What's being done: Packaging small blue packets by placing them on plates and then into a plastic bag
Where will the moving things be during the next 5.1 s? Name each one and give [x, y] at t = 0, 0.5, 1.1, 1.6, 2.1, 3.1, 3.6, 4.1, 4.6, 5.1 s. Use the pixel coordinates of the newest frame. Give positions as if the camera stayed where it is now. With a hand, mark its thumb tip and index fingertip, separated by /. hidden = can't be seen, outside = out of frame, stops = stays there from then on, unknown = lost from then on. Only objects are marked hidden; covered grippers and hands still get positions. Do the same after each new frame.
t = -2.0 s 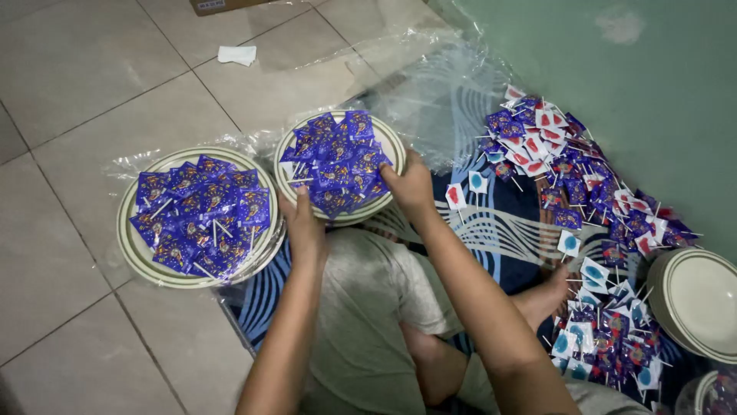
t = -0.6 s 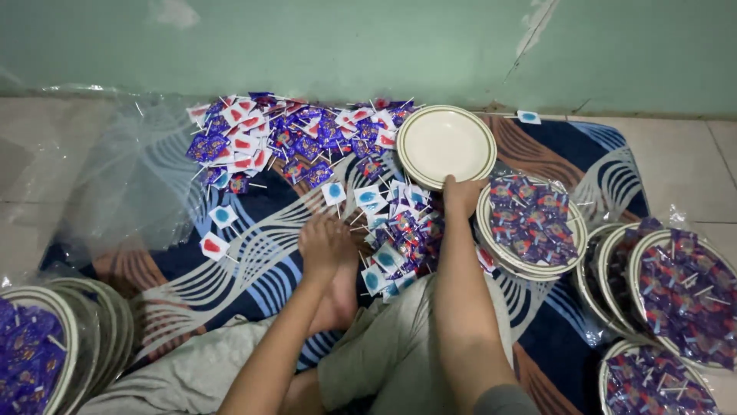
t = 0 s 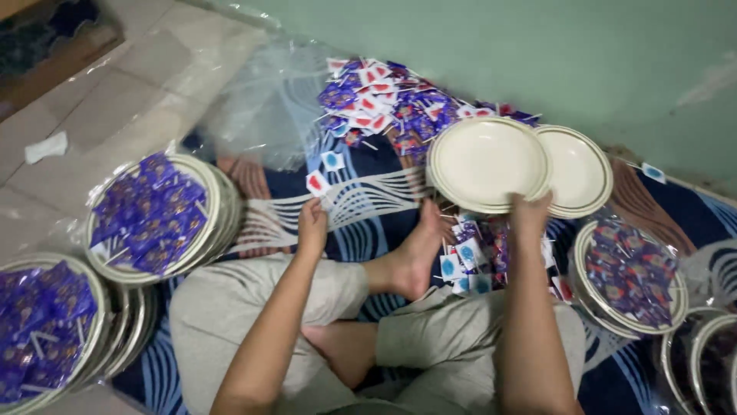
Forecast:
cream plate with green rim: [489, 164] [362, 206] [353, 197] [359, 208] [366, 207] [346, 260] [349, 252] [341, 224] [309, 216] [309, 216]
clear plastic bag: hidden hidden hidden [361, 223] [343, 190] [354, 224] [353, 211] [357, 192] [341, 194] [348, 201]
left hand: [325, 211]/[320, 198] [316, 203]/[304, 195] [352, 179]/[357, 170] [332, 246]/[328, 237] [316, 214]/[311, 216] [306, 212]/[301, 210] [295, 215]/[289, 209] [314, 219]/[304, 205] [307, 215]/[307, 210] [306, 210]/[305, 209]
right hand: [509, 188]/[545, 182] [397, 216]/[417, 197] [391, 205]/[394, 174] [397, 193]/[396, 191] [404, 189]/[413, 182] [390, 202]/[393, 179] [400, 197]/[401, 185] [409, 192]/[420, 181] [395, 206]/[398, 205] [383, 216]/[389, 207]

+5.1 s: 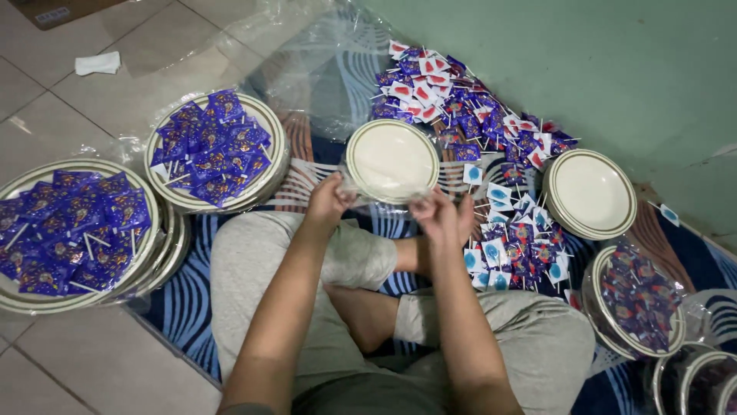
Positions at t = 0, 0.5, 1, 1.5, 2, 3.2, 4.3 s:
left hand: [341, 178]/[339, 177] [360, 194]/[345, 183] [346, 176]/[347, 174] [369, 194]/[349, 183] [354, 183]/[356, 178] [358, 203]/[350, 206] [391, 208]/[380, 183]
right hand: [430, 192]/[436, 186] [424, 209]/[431, 206] [441, 199]/[445, 195] [416, 212]/[435, 191] [421, 205]/[425, 196] [429, 208]/[431, 204] [422, 199]/[447, 173]

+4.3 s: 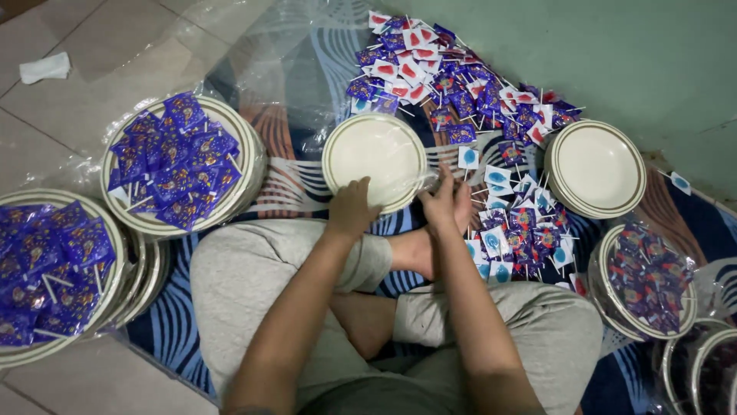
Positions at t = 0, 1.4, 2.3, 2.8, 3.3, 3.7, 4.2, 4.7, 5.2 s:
clear plastic bag: [377, 171] [364, 167] stops
blue lollipop packet: hidden [399, 191] [341, 167] stops
blue lollipop packet: hidden hidden hidden hidden [417, 181] [348, 180] stops
left hand: [381, 206]/[367, 180] [381, 191]/[371, 183] [385, 196]/[373, 186] [381, 192]/[369, 185] [384, 189]/[371, 181] [386, 195]/[375, 187] stops
right hand: [414, 192]/[439, 162] [430, 190]/[430, 186] [461, 123]/[461, 118] [490, 137]/[490, 141] [455, 191]/[452, 188] [387, 193]/[394, 190] [401, 183]/[404, 182] [435, 138]/[433, 132] [402, 101]/[409, 100]

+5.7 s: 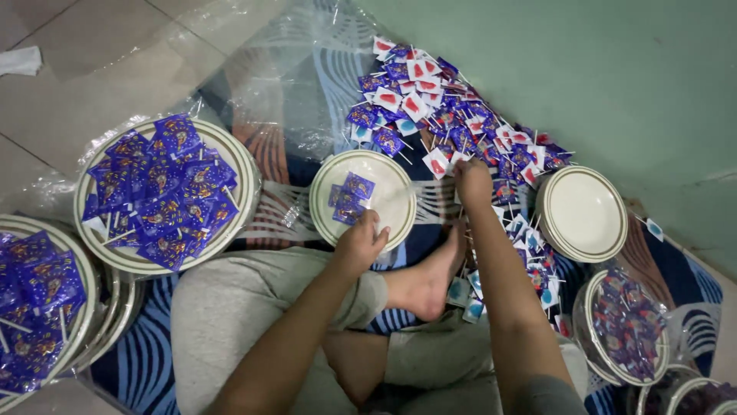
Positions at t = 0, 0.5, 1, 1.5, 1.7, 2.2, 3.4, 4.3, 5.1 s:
blue lollipop packet: hidden hidden [452, 189] [378, 198] [366, 178] stops
right hand: [457, 171]/[457, 169] [423, 162]/[426, 158] [472, 199]/[472, 197] [404, 207]/[406, 207] [394, 198]/[399, 203] [476, 157]/[475, 145] [395, 223]/[394, 218] [512, 178]/[504, 167] [406, 211]/[405, 209]

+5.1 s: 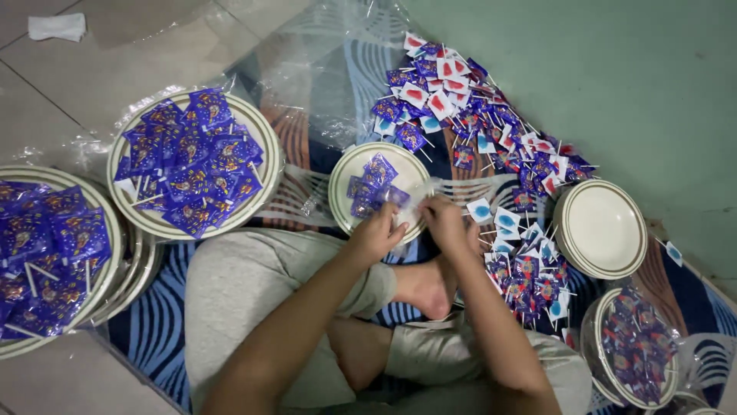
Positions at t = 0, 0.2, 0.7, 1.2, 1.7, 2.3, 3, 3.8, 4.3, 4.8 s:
blue lollipop packet: [395, 197] [375, 191] [368, 192] [368, 192] [368, 192] [368, 192] [368, 192] hidden hidden hidden
blue lollipop packet: hidden hidden hidden hidden hidden hidden [456, 212] [425, 219] [371, 194] [367, 193]
left hand: [406, 226]/[396, 212] [406, 227]/[397, 212] [396, 228]/[386, 214] [400, 228]/[388, 215] [401, 231]/[390, 218] [403, 231]/[392, 217] [399, 231]/[391, 215] [326, 176]/[319, 169] stops
right hand: [421, 209]/[420, 207] [402, 206]/[405, 206] [476, 208]/[500, 193] [492, 242]/[497, 234] [507, 177]/[555, 161] [464, 190]/[463, 167] [502, 191]/[506, 169] [453, 234]/[451, 234] [405, 226]/[407, 221] [481, 231]/[485, 231]

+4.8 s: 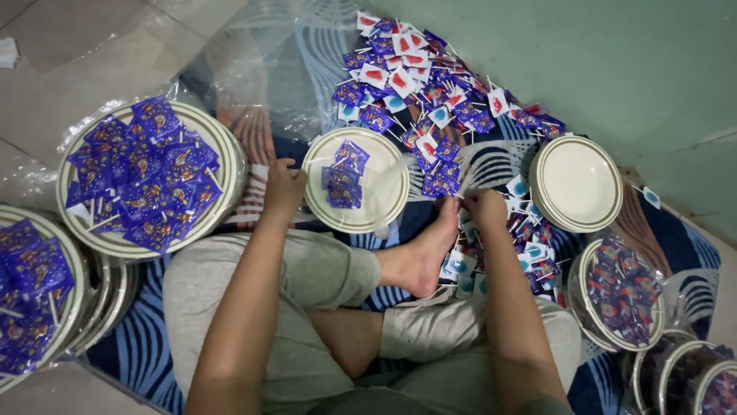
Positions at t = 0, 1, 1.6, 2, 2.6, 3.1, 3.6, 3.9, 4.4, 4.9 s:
blue lollipop packet: [439, 184] [347, 168] [347, 168] [347, 168] hidden hidden hidden hidden hidden hidden
blue lollipop packet: hidden hidden [438, 183] [414, 183] [345, 172] [345, 172] [345, 172] [345, 172] hidden hidden
blue lollipop packet: hidden hidden hidden hidden hidden [447, 175] [445, 154] [442, 170] [373, 161] [346, 169]
right hand: [464, 200]/[468, 200] [399, 187]/[396, 180] [465, 199]/[467, 195] [450, 192]/[449, 190] [388, 206]/[386, 205] [459, 182]/[452, 166] [435, 169]/[440, 173] [459, 191]/[461, 194] [397, 186]/[398, 188] [457, 166]/[456, 159]

